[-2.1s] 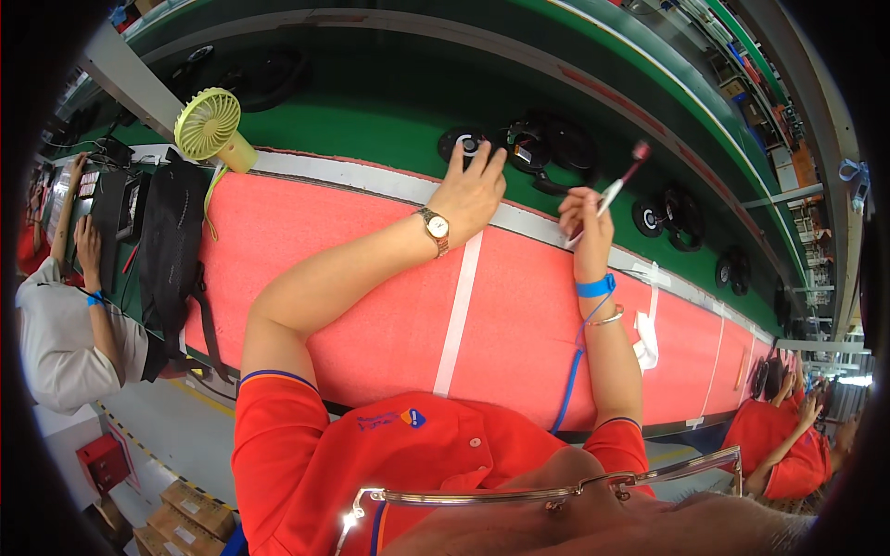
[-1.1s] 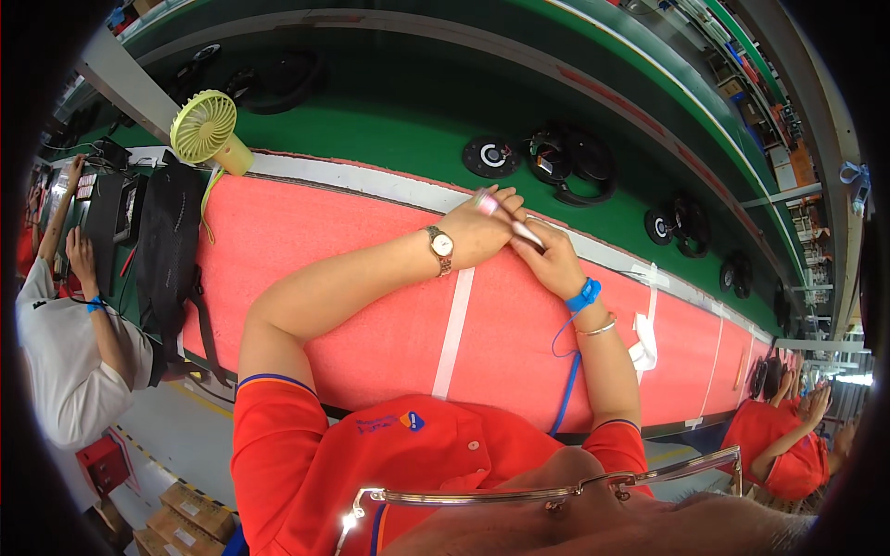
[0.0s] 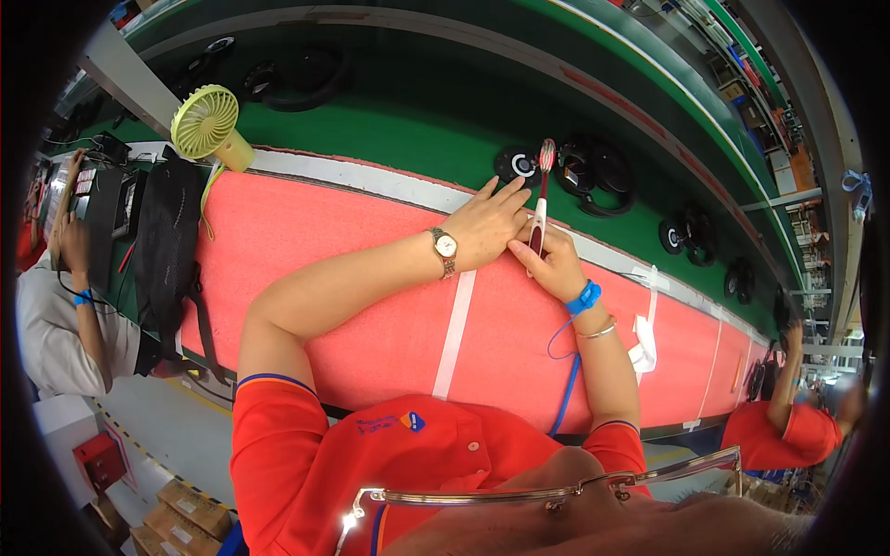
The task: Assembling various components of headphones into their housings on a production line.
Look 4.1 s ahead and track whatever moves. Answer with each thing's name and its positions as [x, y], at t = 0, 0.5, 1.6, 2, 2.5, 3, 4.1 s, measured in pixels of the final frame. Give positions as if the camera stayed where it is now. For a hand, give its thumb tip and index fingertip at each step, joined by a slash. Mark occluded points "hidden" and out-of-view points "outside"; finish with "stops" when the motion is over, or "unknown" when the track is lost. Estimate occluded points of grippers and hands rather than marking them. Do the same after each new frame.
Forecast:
maroon and white toothbrush: [541, 207] [528, 213] [494, 258] [567, 202] [523, 229] [579, 196] [519, 197]
right hand: [511, 250]/[513, 243] [506, 265]/[510, 253] [520, 251]/[517, 240] [550, 235]/[520, 242] [530, 234]/[527, 228] [543, 226]/[526, 237] [519, 243]/[535, 253]

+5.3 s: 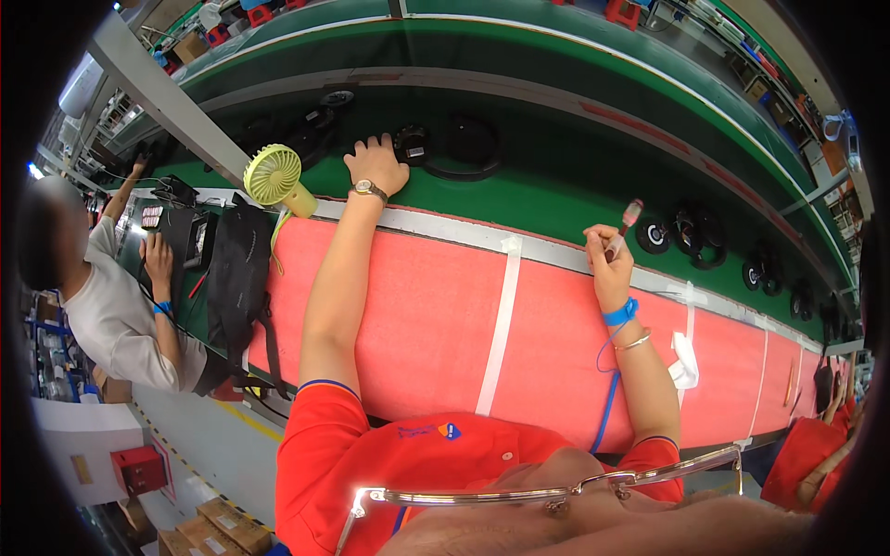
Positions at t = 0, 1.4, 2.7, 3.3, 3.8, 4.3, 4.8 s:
maroon and white toothbrush: [619, 236] [614, 250] [597, 337] [579, 353] [575, 354] [567, 364] [642, 285]
black headphones with open earcup: [452, 146] [565, 293] [576, 311] [579, 314] stops
round black speaker cover: [366, 150] [490, 304] [486, 374] [487, 379] stops
left hand: [397, 166]/[384, 138] [542, 329]/[548, 320] [531, 396]/[556, 367] [528, 401]/[546, 367] stops
right hand: [592, 234]/[588, 233] [614, 275]/[609, 266] [615, 346]/[613, 327] [590, 378]/[589, 354] [585, 383]/[584, 359] [590, 382]/[590, 358] [626, 318]/[638, 293]

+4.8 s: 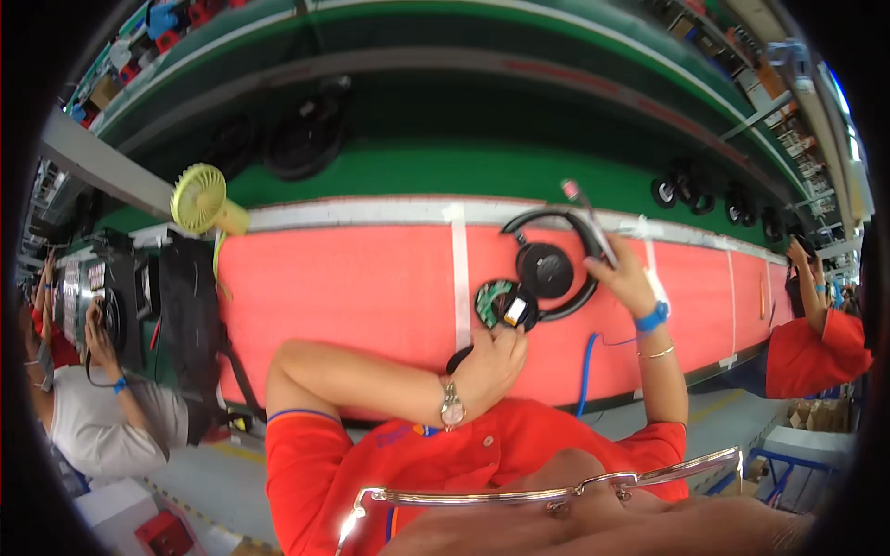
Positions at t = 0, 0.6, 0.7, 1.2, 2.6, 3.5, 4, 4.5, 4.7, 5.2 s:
maroon and white toothbrush: [594, 228] [551, 171] [527, 181] [603, 172] [777, 401] [454, 163] [515, 131] [572, 248] [600, 258] [564, 289]
black headphones with open earcup: [540, 271] [495, 180] [481, 181] [528, 151] [619, 165] stops
round black speaker cover: [460, 360] [452, 274] [451, 257] [442, 168] [557, 166] stops
black headphones with open earcup: [305, 138] [305, 138] [305, 138] [305, 138] [387, 132] [491, 156] [558, 171] [670, 370] [686, 387] [681, 432]
round black speaker cover: hidden hidden hidden hidden hidden [380, 134] [437, 179] [492, 228] [496, 250] [470, 274]
left hand: [507, 360]/[517, 331] [433, 185]/[434, 162] [426, 181]/[425, 155] [431, 181]/[428, 151] [402, 174]/[393, 154] [418, 175]/[408, 165] [370, 139]/[384, 143] [461, 189]/[483, 197] [482, 253]/[486, 232] [483, 366]/[506, 328]
right hand: [585, 264]/[591, 237] [547, 200]/[548, 193] [531, 205]/[531, 198] [577, 168]/[568, 169] [732, 435]/[716, 437] [454, 165]/[444, 177] [499, 145]/[485, 152] [564, 274]/[554, 291] [584, 278]/[576, 301] [565, 327]/[532, 321]

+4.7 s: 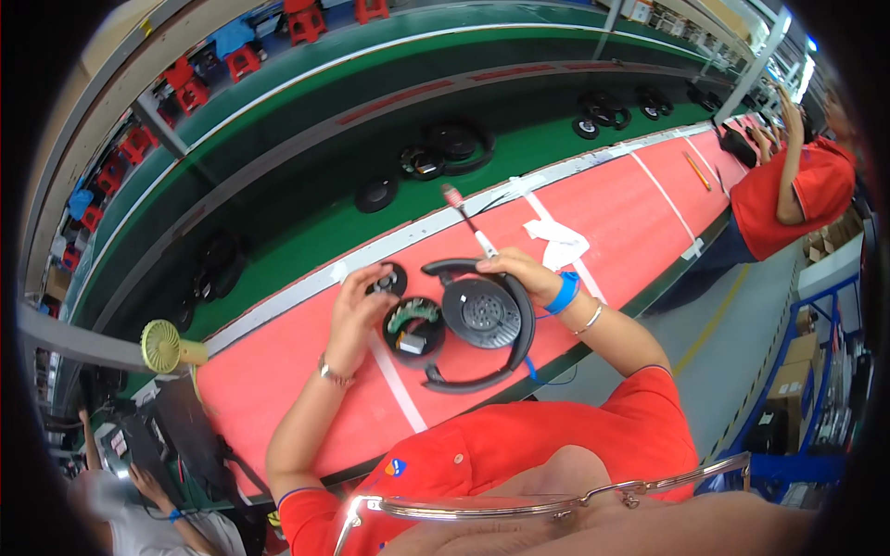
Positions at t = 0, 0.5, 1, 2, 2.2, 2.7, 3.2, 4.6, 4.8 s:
maroon and white toothbrush: [480, 236] [446, 283] [470, 221] [497, 250] [494, 240] [478, 231] [488, 299] [479, 313] [496, 296]
black headphones with open earcup: [466, 320] [472, 382] [444, 293] [440, 277] [430, 280] [420, 275] stops
round black speaker cover: [388, 281] [378, 311] [368, 341] [455, 348] [440, 352] stops
left hand: [373, 290]/[377, 270] [429, 383]/[440, 340] [381, 336]/[373, 319] [457, 359]/[457, 327] [441, 370]/[444, 332] [439, 369]/[445, 333] [440, 356]/[442, 331] stops
right hand: [474, 262]/[481, 285] [460, 315]/[438, 325] [465, 245]/[454, 243] [501, 280]/[501, 246] [498, 265]/[498, 238] [486, 249]/[476, 229] [509, 312]/[492, 294] [506, 323]/[487, 303] [520, 307]/[506, 288]

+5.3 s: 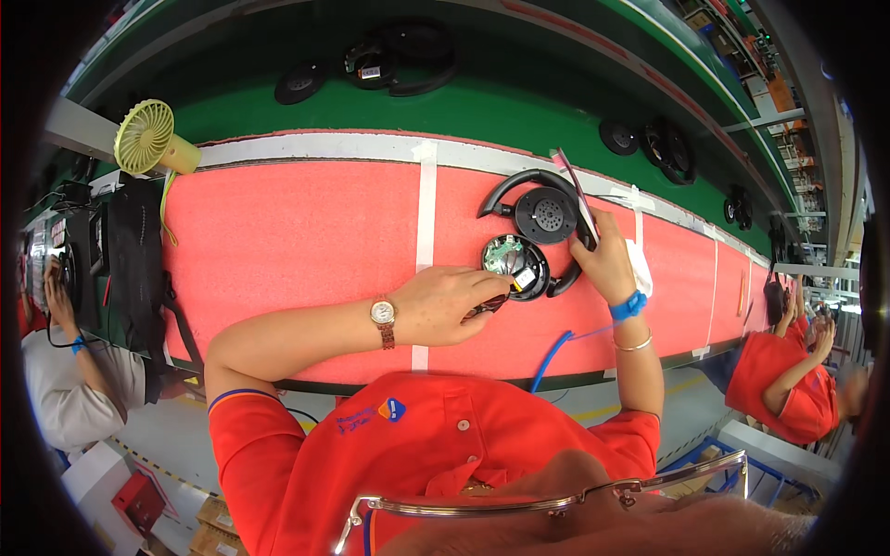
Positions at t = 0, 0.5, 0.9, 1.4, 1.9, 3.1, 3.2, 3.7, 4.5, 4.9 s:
maroon and white toothbrush: [580, 200] [663, 180] [562, 162] [653, 121] [597, 114] [651, 110] [654, 121] [566, 214] [524, 293] [528, 290]
black headphones with open earcup: [537, 231] [600, 202] [590, 115] [598, 74] [596, 120] stops
round black speaker cover: [487, 304] [475, 249] [504, 108] [507, 107] [555, 141] stops
black headphones with open earcup: [400, 58] [400, 58] [400, 58] [400, 58] [444, 54] [568, 115] [574, 120] [514, 249] [498, 248] [498, 248]
round black speaker cover: [300, 81] [300, 81] [300, 81] [300, 81] [300, 81] [469, 104] [464, 98] [474, 347] [484, 341] [485, 343]
left hand: [487, 313]/[511, 285] [485, 230]/[479, 193] [489, 111]/[486, 97] [490, 119]/[492, 105] [455, 99]/[455, 85] [472, 117]/[479, 93] [466, 114]/[465, 96] [455, 344]/[465, 336] [474, 351]/[485, 336] [475, 352]/[486, 337]
right hand: [577, 237]/[590, 208] [635, 213]/[625, 205] [572, 176]/[581, 166] [623, 110]/[616, 114] [586, 118]/[584, 121] [620, 131]/[617, 100] [624, 144]/[618, 111] [567, 236]/[566, 212] [542, 321]/[528, 297] [541, 321]/[531, 294]

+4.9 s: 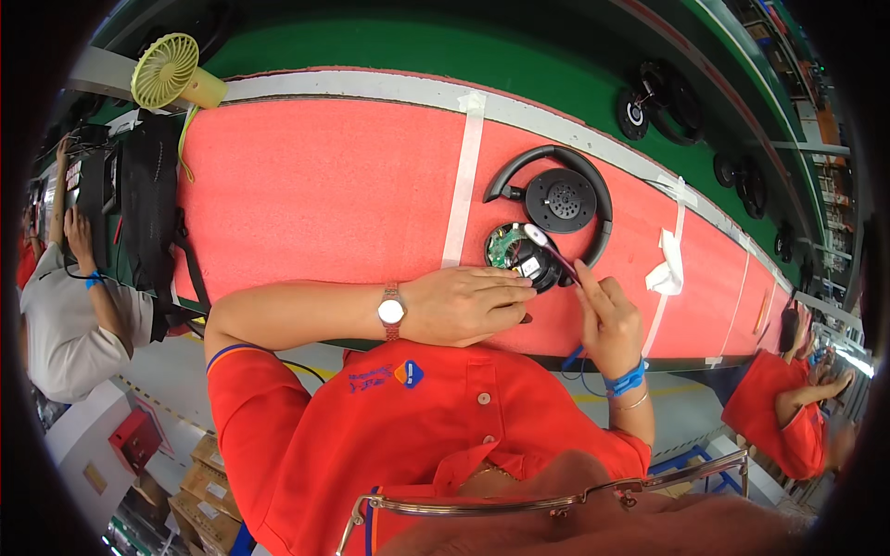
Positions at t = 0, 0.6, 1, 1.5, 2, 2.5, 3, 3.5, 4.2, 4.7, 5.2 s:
maroon and white toothbrush: [567, 265] [596, 266] [608, 179] [672, 116] [643, 89] [639, 100] [647, 96] [655, 99] [581, 93] [581, 94] [617, 102]
black headphones with open earcup: [551, 217] [547, 218] [544, 221] [573, 105] [568, 21] [604, 42] stops
round black speaker cover: [523, 317] [521, 316] [520, 322] [497, 139] [455, 49] [512, 38] stops
black headphones with open earcup: hidden hidden [212, 19] [212, 19] [212, 19] [212, 19] [212, 19] [236, 12] [474, 84] [480, 82] [537, 138]
round black speaker cover: hidden hidden hidden hidden hidden hidden hidden hidden [353, 37] [359, 36] [454, 126]
left hand: [504, 322]/[518, 308] [504, 319]/[519, 305] [504, 321]/[517, 308] [479, 149]/[500, 141] [433, 69]/[456, 59] [437, 72]/[446, 57] [412, 54]/[406, 23] [286, 37]/[277, 28] [510, 160]/[508, 139] [372, 55]/[393, 25] [442, 155]/[448, 142]
right hand: [575, 301]/[570, 270] [608, 288]/[607, 264] [602, 209]/[610, 185] [622, 155]/[633, 130] [592, 90]/[606, 90] [622, 89]/[616, 102] [619, 91]/[618, 97] [622, 95]/[640, 77] [561, 112]/[542, 92] [560, 117]/[548, 92] [616, 136]/[581, 115]

